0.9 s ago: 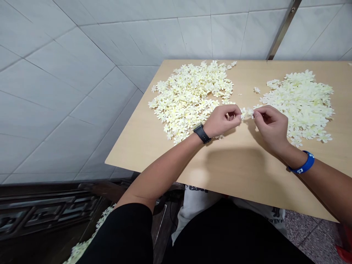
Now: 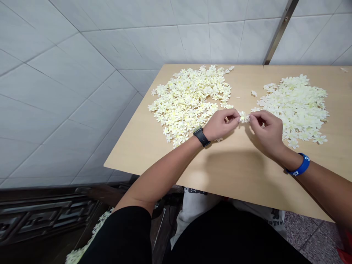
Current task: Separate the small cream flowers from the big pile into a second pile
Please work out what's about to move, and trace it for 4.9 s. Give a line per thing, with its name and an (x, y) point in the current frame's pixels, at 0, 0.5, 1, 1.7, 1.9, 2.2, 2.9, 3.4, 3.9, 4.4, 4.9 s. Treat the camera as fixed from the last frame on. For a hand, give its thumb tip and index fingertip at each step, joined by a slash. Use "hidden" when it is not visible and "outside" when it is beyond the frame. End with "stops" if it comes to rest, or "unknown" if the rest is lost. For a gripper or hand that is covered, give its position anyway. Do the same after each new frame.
small bunch of cream flowers: (244, 117) (242, 120) (244, 120) (243, 115) (238, 113) (242, 118) (243, 120) (243, 120) (237, 112) (242, 119) (243, 120)
left hand: (239, 119)/(237, 124) (243, 119)/(240, 124) (248, 118)/(242, 125) (236, 119)/(235, 122) (234, 114)/(233, 119) (244, 117)/(240, 123) (247, 118)/(242, 124) (245, 119)/(241, 125) (233, 113)/(232, 119) (247, 118)/(241, 124) (243, 120)/(239, 125)
right hand: (252, 117)/(249, 122) (243, 122)/(243, 123) (243, 122)/(244, 124) (254, 115)/(251, 121) (256, 112)/(256, 110) (243, 121)/(244, 121) (242, 122)/(243, 123) (242, 122)/(244, 124) (260, 113)/(260, 107) (242, 122)/(243, 124) (243, 122)/(244, 125)

